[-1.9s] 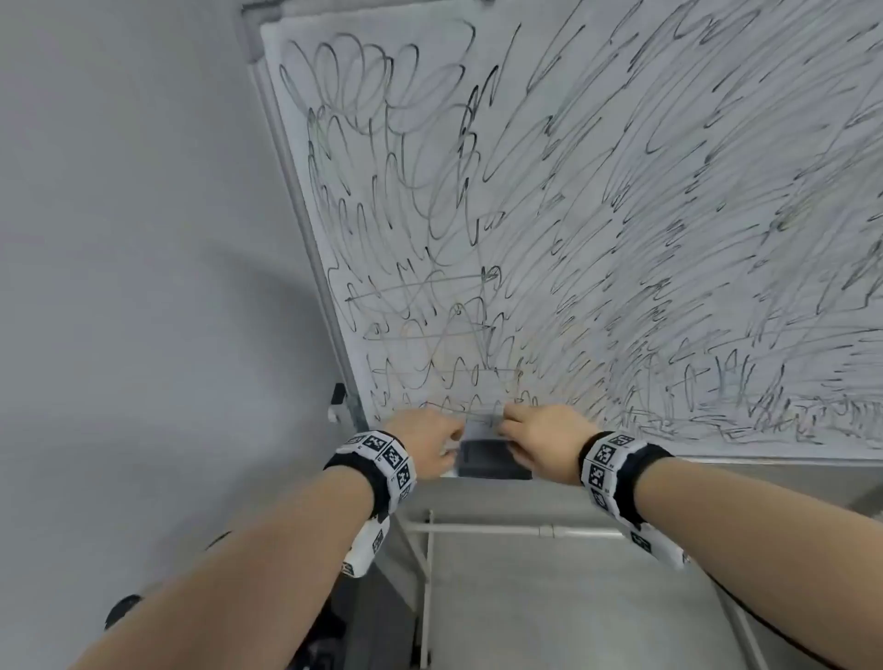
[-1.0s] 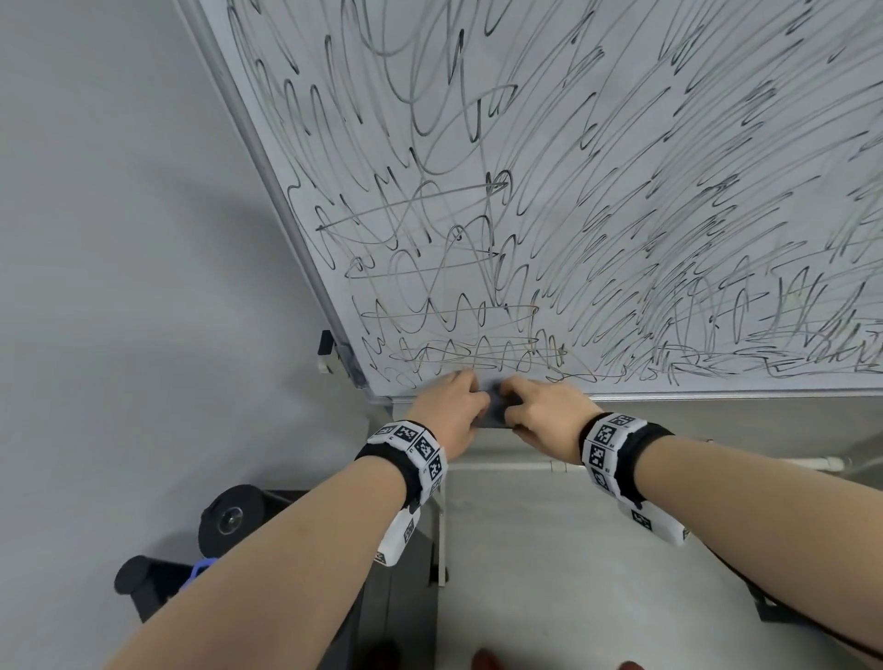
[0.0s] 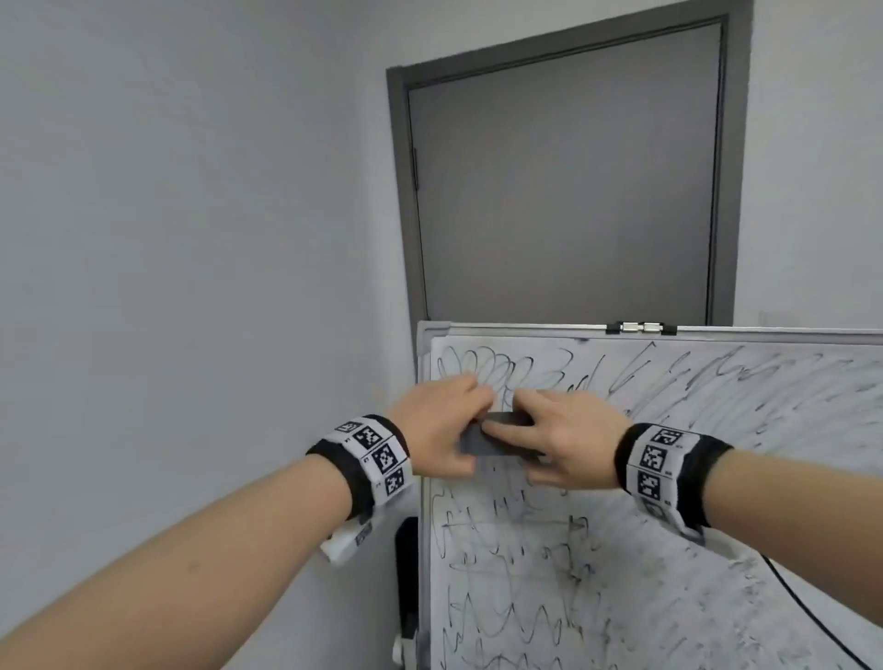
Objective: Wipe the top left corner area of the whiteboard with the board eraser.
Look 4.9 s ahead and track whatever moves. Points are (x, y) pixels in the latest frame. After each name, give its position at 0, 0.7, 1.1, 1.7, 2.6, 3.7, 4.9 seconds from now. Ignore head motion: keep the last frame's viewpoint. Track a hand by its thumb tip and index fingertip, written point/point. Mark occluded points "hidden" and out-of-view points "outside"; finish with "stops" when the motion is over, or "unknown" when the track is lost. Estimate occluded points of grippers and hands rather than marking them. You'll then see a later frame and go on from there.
dark grey board eraser: (499, 434) (474, 364) (477, 358) (485, 382) (513, 350) (527, 382) (571, 421)
left hand: (476, 460)/(476, 418) (459, 322)/(462, 324) (447, 302)/(456, 328) (469, 314)/(473, 327) (477, 312)/(484, 321) (492, 322)/(483, 330) (523, 317)/(500, 335)
right hand: (526, 469)/(490, 425) (488, 383)/(464, 353) (482, 384)/(459, 353) (507, 394)/(469, 368) (539, 373)/(508, 338) (551, 394)/(522, 369) (607, 427)/(564, 407)

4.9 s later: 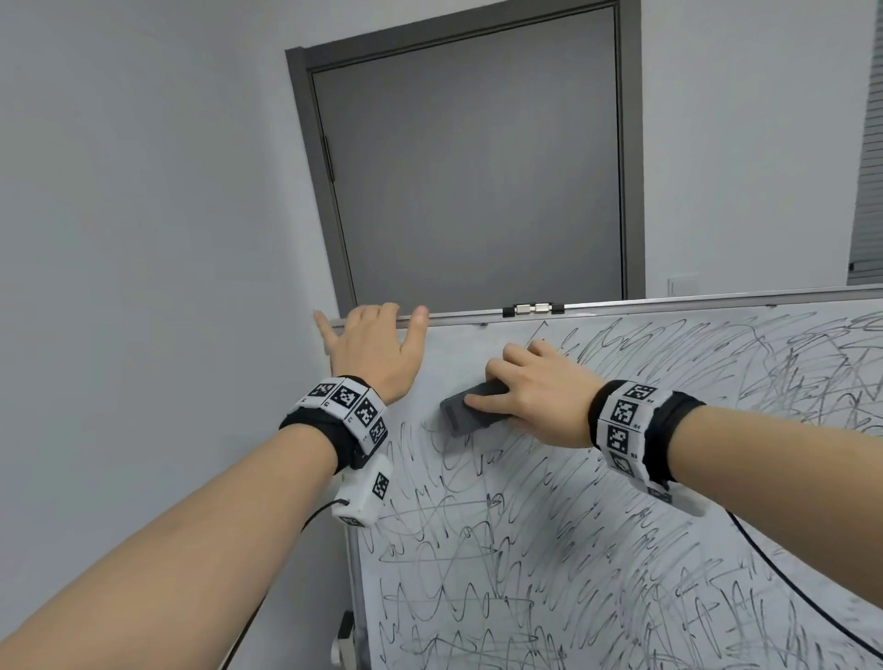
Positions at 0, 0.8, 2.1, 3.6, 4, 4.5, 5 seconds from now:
dark grey board eraser: (477, 407) (542, 397) (597, 408) (662, 367) (670, 389) (690, 352) (758, 329)
left hand: (419, 309)/(405, 327) (507, 299)/(487, 322) (597, 299)/(577, 280) (626, 308)/(605, 309) (650, 314)/(617, 305) (654, 312)/(619, 306) (652, 324)/(615, 304)
right hand: (512, 409)/(470, 394) (578, 404)/(534, 387) (634, 408)/(596, 395) (716, 391)/(689, 371) (735, 412)/(702, 392) (708, 389)/(711, 364) (758, 367)/(767, 313)

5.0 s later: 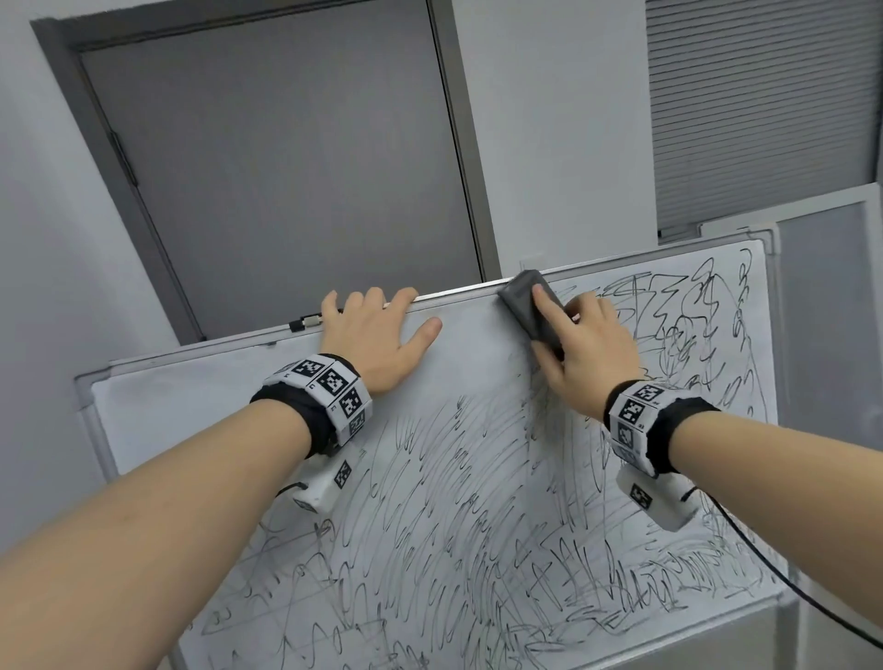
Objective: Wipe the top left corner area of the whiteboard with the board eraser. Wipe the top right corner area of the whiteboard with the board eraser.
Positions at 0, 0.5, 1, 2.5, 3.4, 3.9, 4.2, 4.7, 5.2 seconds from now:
dark grey board eraser: (534, 308) (515, 337) (593, 308) (568, 346) (595, 346) (681, 286) (669, 285) (697, 277) (749, 290)
left hand: (433, 319)/(412, 300) (473, 307)/(447, 292) (505, 290)/(483, 294) (550, 289)/(524, 277) (581, 283)/(532, 284) (587, 282)/(531, 285) (593, 283)/(536, 288) stops
right hand: (538, 345)/(540, 292) (522, 376)/(515, 320) (589, 338)/(601, 288) (572, 371)/(563, 317) (602, 367)/(585, 321) (666, 306)/(694, 260) (665, 309)/(681, 259) (693, 302)/(713, 251) (736, 307)/(770, 268)

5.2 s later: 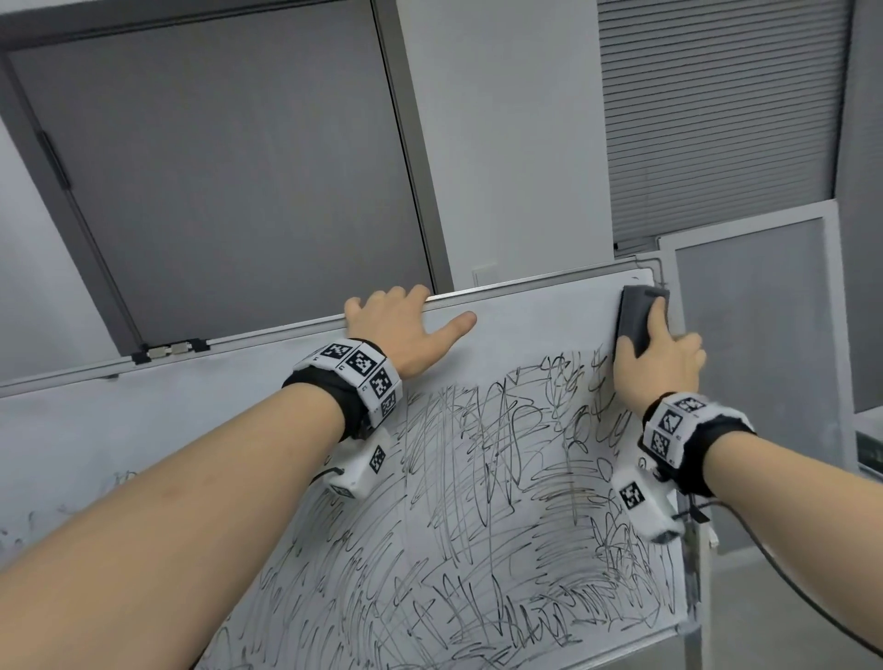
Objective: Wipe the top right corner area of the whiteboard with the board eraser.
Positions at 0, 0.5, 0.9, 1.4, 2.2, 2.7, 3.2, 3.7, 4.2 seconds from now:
dark grey board eraser: (640, 322) (646, 346) (631, 355) (542, 345) (452, 420) (405, 398) (373, 391) (305, 416) (250, 434)
left hand: (469, 313)/(424, 309) (470, 326)/(425, 305) (472, 329)/(429, 306) (453, 329)/(424, 299) (370, 330)/(337, 331) (365, 339)/(332, 329) (341, 336)/(316, 321) (297, 346)/(270, 340) (246, 350)/(223, 335)
right hand: (627, 339)/(661, 300) (634, 367)/(664, 322) (616, 380)/(643, 334) (554, 379)/(548, 330) (487, 443)/(445, 406) (442, 420)/(401, 384) (409, 411)/(373, 375) (347, 435)/(295, 399) (280, 452)/(236, 416)

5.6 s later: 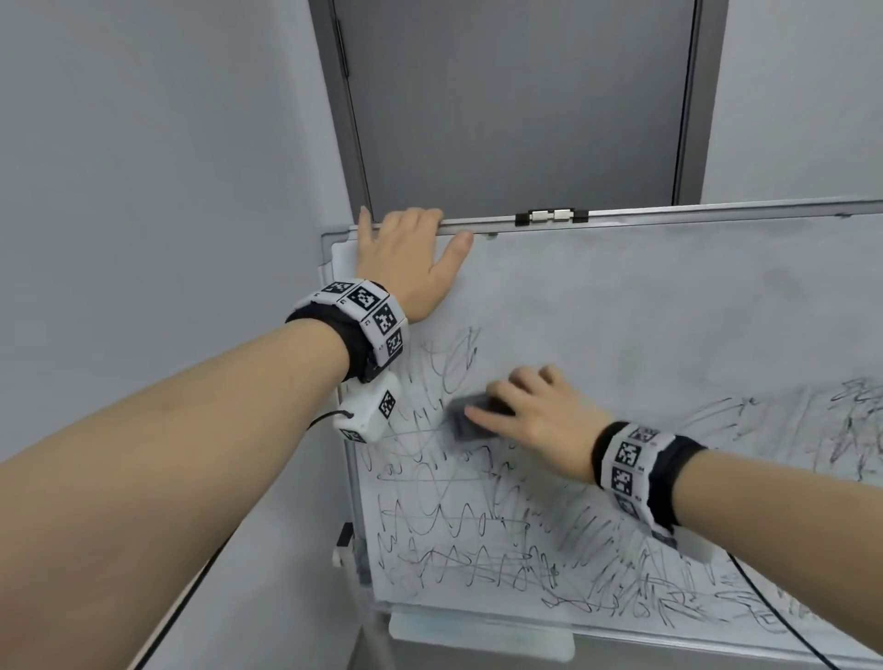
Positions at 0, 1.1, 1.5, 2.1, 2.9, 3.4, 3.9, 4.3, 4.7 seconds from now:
dark grey board eraser: (483, 416) (388, 342) (370, 358) (371, 400) (390, 494) (375, 495) (378, 519) (400, 598) (390, 511)
left hand: (462, 235)/(439, 225) (333, 322)/(355, 365) (334, 324)/(358, 356) (330, 320)/(346, 365) (324, 319)/(338, 365) (323, 356)/(341, 367) (358, 548)/(371, 522) (359, 538)/(369, 519) (366, 535)/(370, 514)
right hand: (531, 419)/(476, 401) (431, 366)/(390, 328) (416, 382)/(374, 344) (415, 419)/(370, 388) (434, 508)/(386, 487) (412, 508)/(371, 484) (407, 527)/(380, 511) (415, 608)/(398, 592) (427, 523)/(391, 498)

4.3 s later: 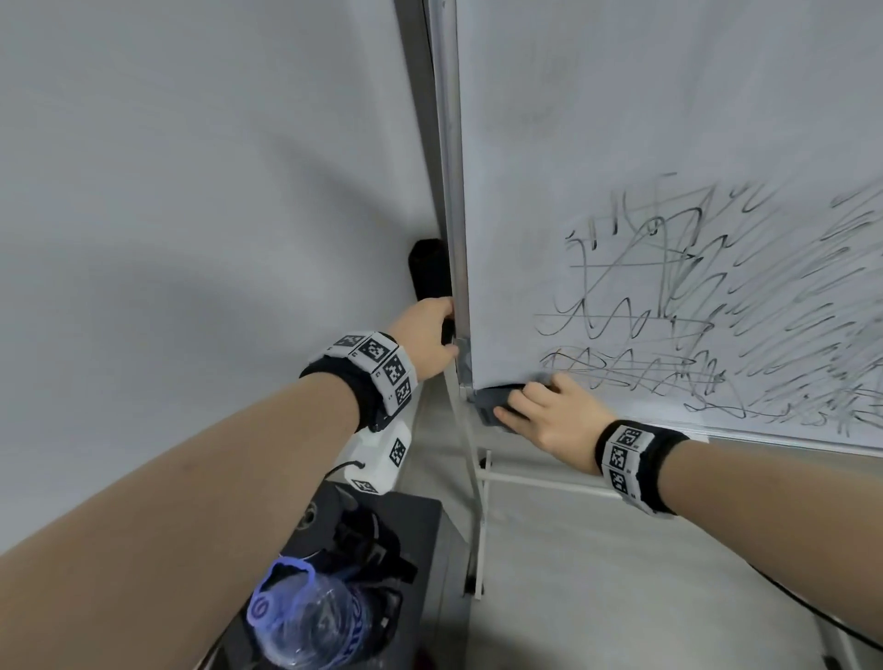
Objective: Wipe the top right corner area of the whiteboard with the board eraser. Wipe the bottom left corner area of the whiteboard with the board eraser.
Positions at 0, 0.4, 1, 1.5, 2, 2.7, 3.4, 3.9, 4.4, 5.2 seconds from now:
dark grey board eraser: (506, 402) (511, 309) (571, 291) (578, 336) (666, 121) (673, 250) (661, 401) (877, 26) (711, 412) (819, 180)
left hand: (455, 342)/(463, 321) (469, 338)/(469, 314) (460, 277)/(451, 275) (454, 281)/(449, 280) (454, 284)/(447, 283) (452, 283)/(452, 284) (457, 280)/(454, 280) (451, 284)/(445, 281) (452, 283)/(445, 280) unknown
right hand: (526, 413)/(503, 397) (566, 323)/(511, 292) (633, 309)/(570, 284) (634, 342)/(570, 322) (740, 152)/(668, 104) (752, 281)/(676, 232) (719, 425)/(656, 399) outside (775, 437)/(704, 408) (816, 250)/(841, 204)

